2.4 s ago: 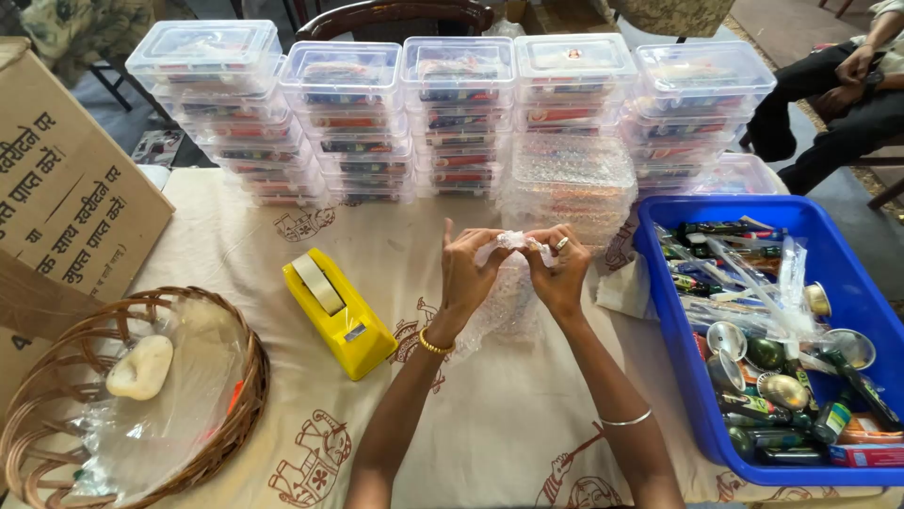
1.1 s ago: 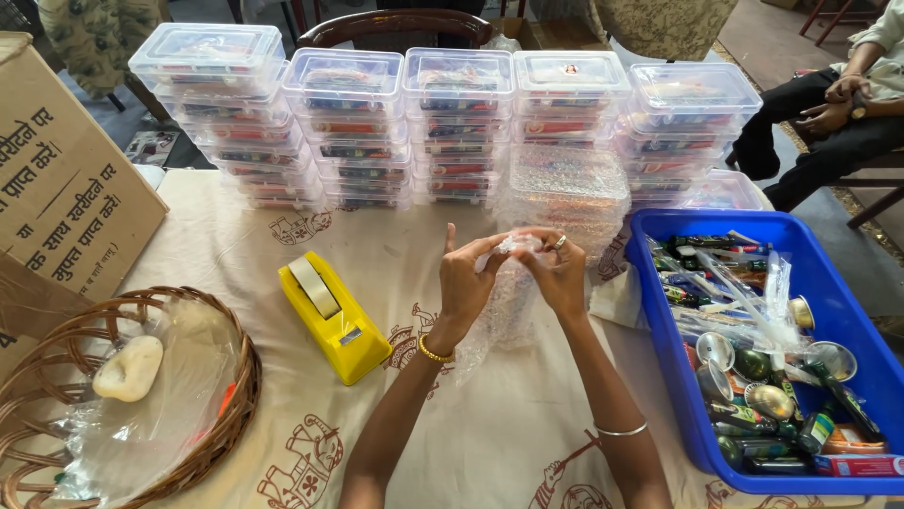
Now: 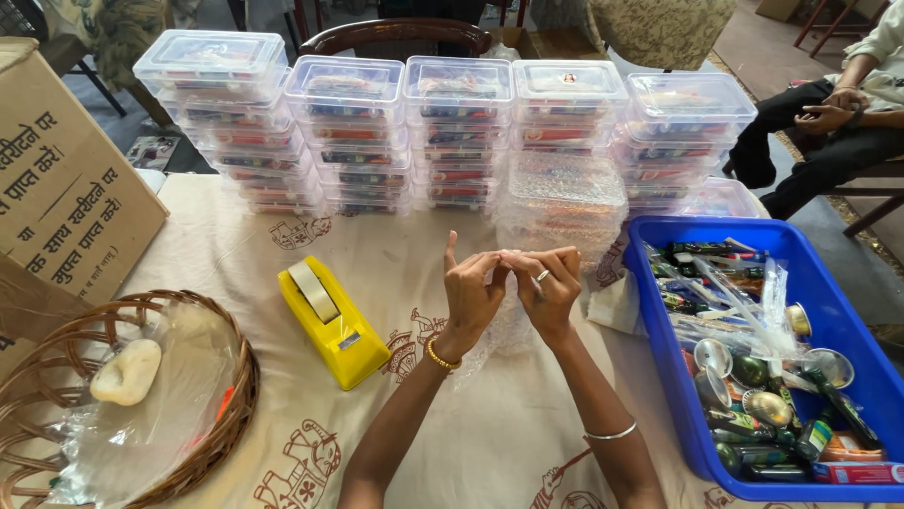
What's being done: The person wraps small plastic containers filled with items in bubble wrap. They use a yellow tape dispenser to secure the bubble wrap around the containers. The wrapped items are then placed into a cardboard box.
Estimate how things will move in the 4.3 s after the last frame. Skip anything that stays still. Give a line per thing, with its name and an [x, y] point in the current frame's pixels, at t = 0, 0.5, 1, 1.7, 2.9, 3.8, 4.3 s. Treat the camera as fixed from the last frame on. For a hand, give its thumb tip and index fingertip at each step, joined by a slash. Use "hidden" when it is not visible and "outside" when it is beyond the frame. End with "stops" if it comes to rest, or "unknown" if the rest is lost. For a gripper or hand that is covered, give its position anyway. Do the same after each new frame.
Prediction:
bubble-wrapped plastic container: [510, 305] [508, 302] [510, 299] [506, 300] [489, 286] stops
left hand: [504, 260]/[506, 257] [498, 254]/[503, 244] [504, 253]/[505, 247] [493, 257]/[501, 250] [491, 270]/[483, 229] [495, 265]/[476, 211] [482, 268]/[472, 240]
right hand: [508, 258]/[505, 252] [504, 271]/[536, 214] [519, 246]/[525, 239] [517, 251]/[522, 248] [499, 261]/[495, 255] [494, 258]/[524, 226] [494, 270]/[511, 227]

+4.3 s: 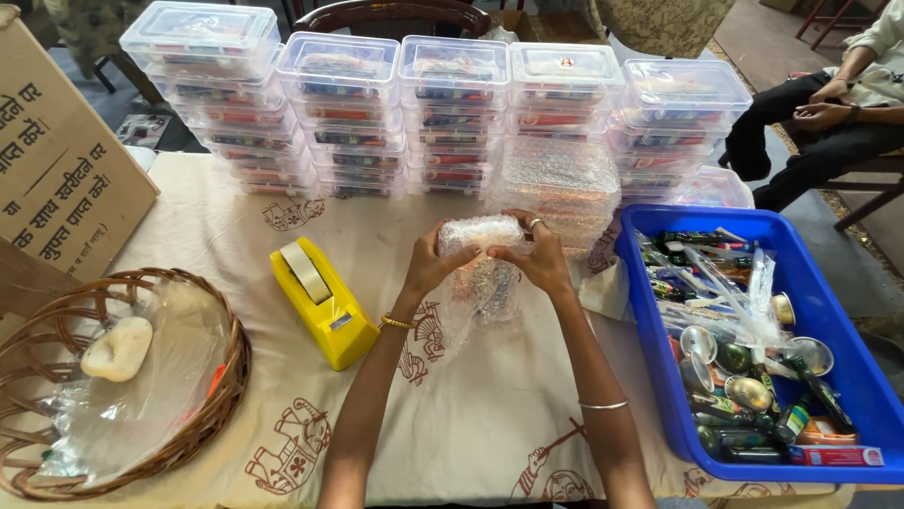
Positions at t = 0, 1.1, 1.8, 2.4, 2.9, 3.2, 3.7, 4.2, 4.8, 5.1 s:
bubble-wrapped plastic container: [484, 267] [466, 253] [468, 268] [468, 271] [472, 276] [472, 271] [474, 272] [473, 276] [449, 280] [441, 281]
yellow tape dispenser: [323, 304] [325, 279] [281, 267] [267, 282] stops
strip of clear tape: hidden hidden hidden hidden [295, 247] [313, 256] [339, 274] [349, 284] [436, 237] [431, 246]
left hand: [476, 251]/[466, 224] [366, 315]/[386, 269] [429, 254]/[420, 252] [430, 255]/[422, 250] [434, 256]/[428, 254] [431, 254]/[403, 250] [437, 254]/[417, 251] [429, 257]/[422, 262] [423, 265]/[412, 258] [424, 264]/[413, 259]
right hand: [487, 253]/[506, 211] [338, 328]/[377, 290] [313, 297]/[326, 254] [309, 252]/[318, 259] [296, 246]/[304, 255] [328, 260]/[335, 269] [338, 278]/[342, 283] [343, 283]/[353, 280] [441, 238]/[440, 244] [429, 243]/[436, 249]

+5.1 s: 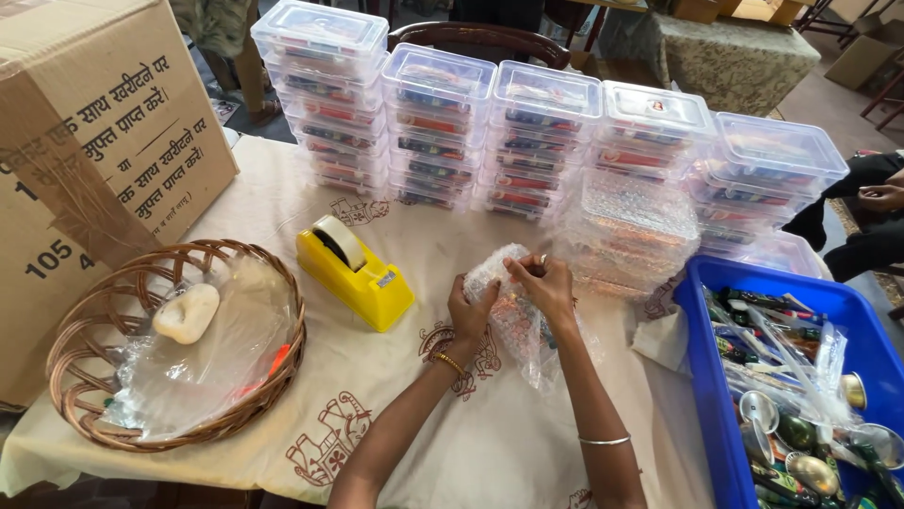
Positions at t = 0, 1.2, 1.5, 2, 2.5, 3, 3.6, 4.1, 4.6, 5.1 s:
bubble-wrapped plastic container: [511, 301] [513, 302] [511, 300] [520, 289] [570, 286] [550, 273] [555, 284] [548, 290] [555, 296] [548, 293]
left hand: [497, 282]/[485, 275] [496, 285]/[486, 277] [490, 284]/[481, 276] [488, 282]/[461, 252] [553, 317]/[548, 259] [538, 285]/[525, 239] [571, 292]/[551, 242] [554, 264]/[545, 245] [561, 268]/[554, 258] [551, 260]/[543, 252]
right hand: [508, 261]/[513, 269] [503, 265]/[539, 245] [505, 287]/[537, 251] [554, 320]/[567, 279] [567, 294]/[594, 252] [598, 287]/[587, 259] [576, 265]/[585, 256] [605, 291]/[630, 223] [618, 266]/[622, 255] [573, 267]/[585, 268]

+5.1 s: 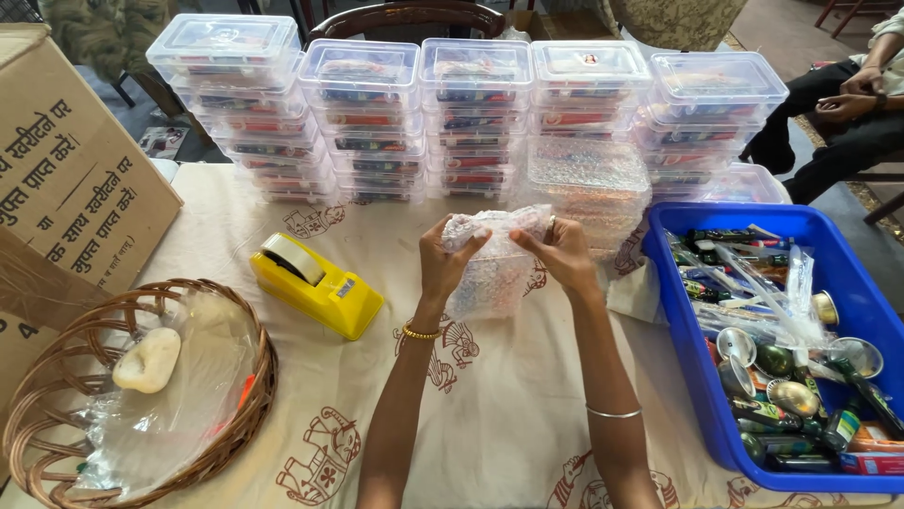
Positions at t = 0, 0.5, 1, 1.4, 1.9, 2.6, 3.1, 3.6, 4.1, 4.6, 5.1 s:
bubble-wrapped plastic container: [493, 266] [488, 268] [476, 269] [480, 272] [485, 276] [490, 273] [486, 276] stops
left hand: [487, 233]/[480, 225] [491, 234]/[468, 219] [473, 226]/[458, 218] [479, 234]/[469, 224] [492, 238]/[483, 219] [490, 238]/[479, 222] [489, 236]/[475, 215] [497, 250]/[493, 223] [495, 243]/[489, 227] [495, 242]/[489, 226] [478, 232]/[476, 224]
right hand: [514, 235]/[530, 234] [506, 235]/[516, 210] [491, 238]/[495, 234] [493, 238]/[511, 205] [493, 251]/[489, 238] [500, 238]/[498, 224] [490, 243]/[490, 219] [495, 237]/[500, 223] [498, 239]/[500, 227] [499, 237]/[500, 229] [497, 236]/[492, 220]

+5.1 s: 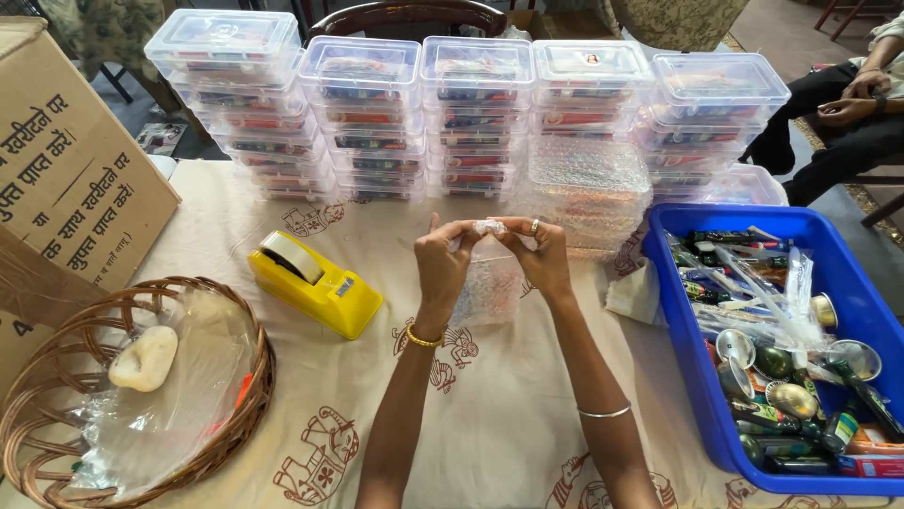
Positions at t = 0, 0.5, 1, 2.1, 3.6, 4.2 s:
bubble-wrapped plastic container: [487, 279] [490, 277] [490, 278] [480, 270] [472, 268] [481, 264]
left hand: [479, 229]/[477, 221] [477, 229]/[481, 222] [481, 230]/[482, 221] [495, 241]/[479, 206] [474, 243]/[464, 203] [476, 234]/[467, 217]
right hand: [498, 233]/[493, 217] [503, 225]/[500, 217] [497, 227]/[497, 219] [497, 219]/[501, 216] [482, 244]/[477, 230] [502, 224]/[505, 213]

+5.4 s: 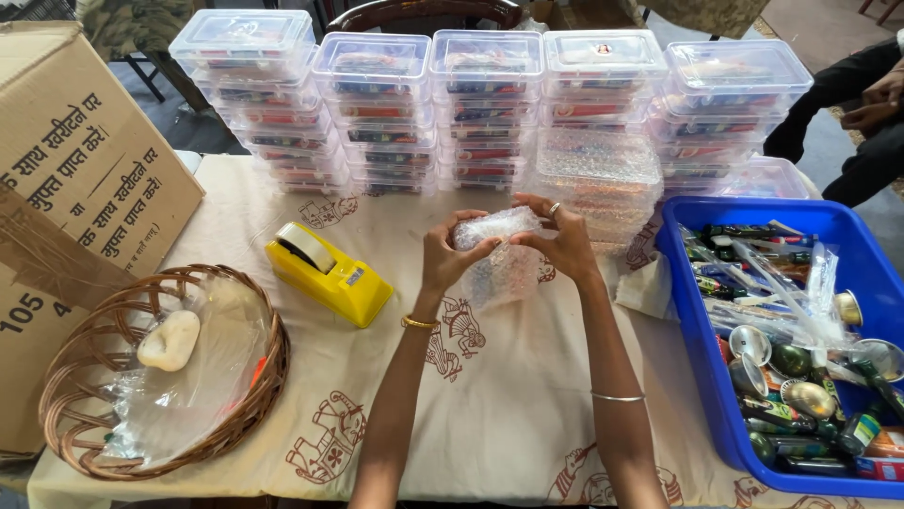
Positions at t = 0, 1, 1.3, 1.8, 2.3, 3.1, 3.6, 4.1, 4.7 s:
bubble-wrapped plastic container: [499, 256] [518, 221] [520, 220] [521, 222] [516, 218] [517, 217] [509, 219] [499, 223] [498, 226]
strip of clear tape: hidden hidden [357, 237] [359, 235] [373, 245] [392, 263] [402, 259] [522, 206] [510, 210]
left hand: [497, 240]/[484, 213] [526, 224]/[493, 203] [526, 225]/[493, 203] [527, 224]/[494, 203] [523, 220]/[491, 199] [523, 219]/[489, 197] [512, 222]/[484, 200] [507, 217]/[477, 198] [504, 219]/[476, 199]
right hand: [510, 240]/[519, 193] [365, 240]/[368, 250] [359, 237]/[360, 247] [383, 232]/[381, 242] [380, 241]/[382, 249] [387, 263]/[401, 270] [408, 258]/[412, 254] [530, 195]/[529, 201] [514, 204]/[520, 217]

